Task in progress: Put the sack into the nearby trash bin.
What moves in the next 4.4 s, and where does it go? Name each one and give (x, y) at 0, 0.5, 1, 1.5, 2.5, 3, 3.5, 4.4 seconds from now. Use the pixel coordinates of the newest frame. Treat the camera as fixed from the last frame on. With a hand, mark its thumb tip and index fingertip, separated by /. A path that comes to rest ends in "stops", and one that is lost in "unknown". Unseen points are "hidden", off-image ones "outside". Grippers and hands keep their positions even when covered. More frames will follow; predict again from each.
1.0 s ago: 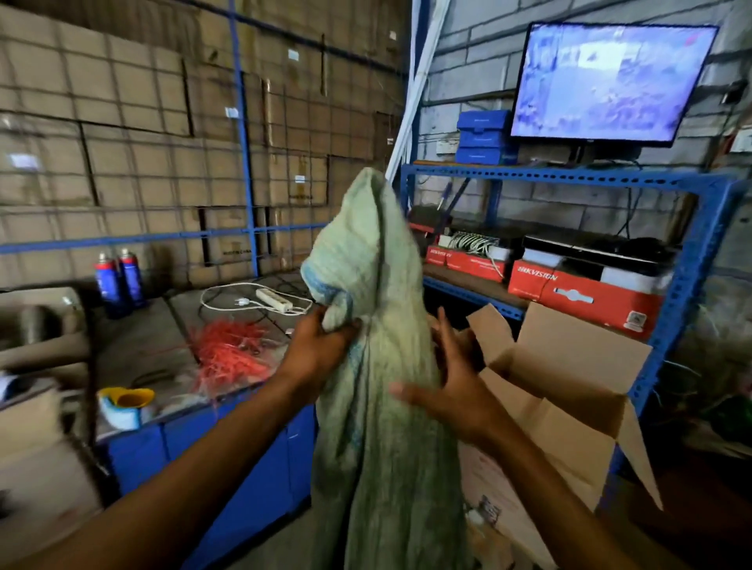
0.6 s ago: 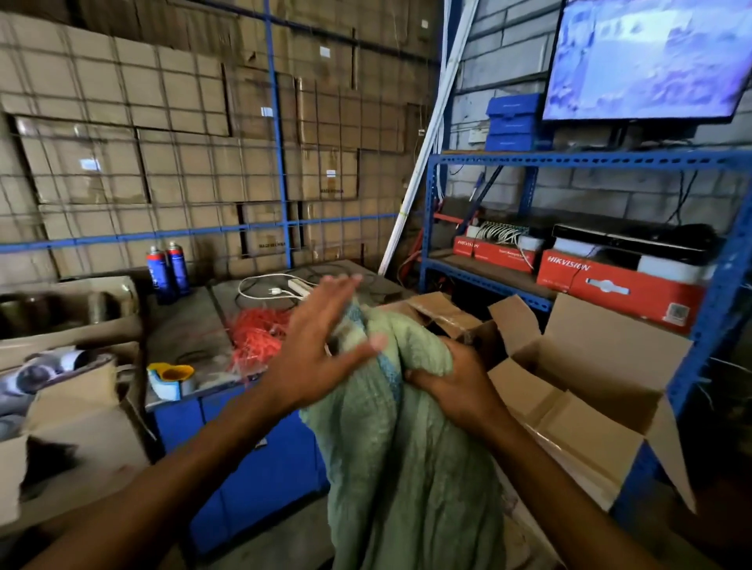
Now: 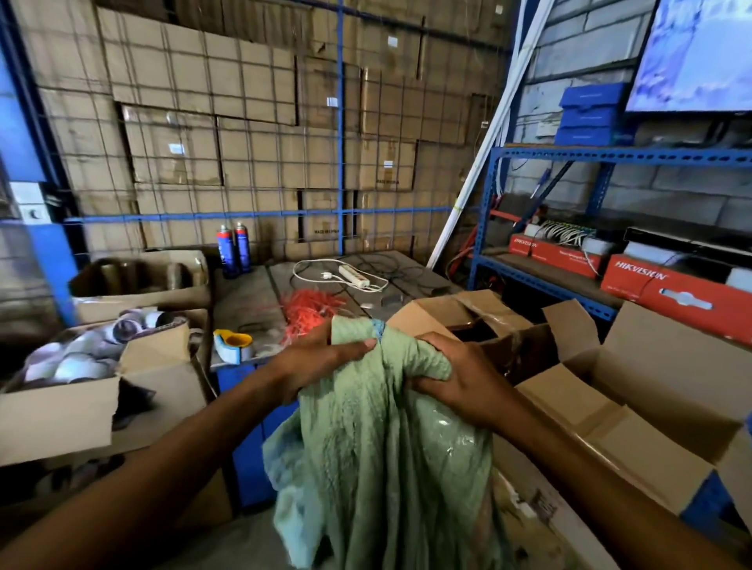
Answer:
green woven sack: (388, 441) (337, 453) (293, 444) (256, 467) (104, 467) outside outside outside
left hand: (378, 340)/(373, 330) (293, 382)/(319, 337) (271, 369)/(276, 305) (203, 388)/(219, 375) (41, 396)/(57, 362) outside outside outside
right hand: (404, 379)/(402, 344) (323, 363)/(334, 320) (301, 372)/(303, 341) (210, 399)/(261, 318) (89, 412)/(89, 316) outside outside outside

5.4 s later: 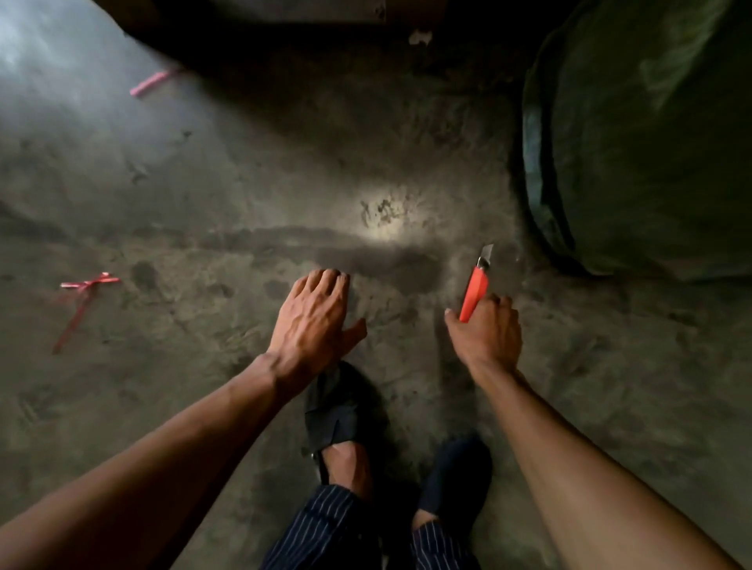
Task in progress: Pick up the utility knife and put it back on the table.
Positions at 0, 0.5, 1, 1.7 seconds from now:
red utility knife: (475, 291) (480, 266) hidden hidden
left hand: (361, 328)/(342, 284) (297, 304)/(267, 257) unknown
right hand: (450, 308)/(483, 306) (453, 271)/(464, 282) unknown

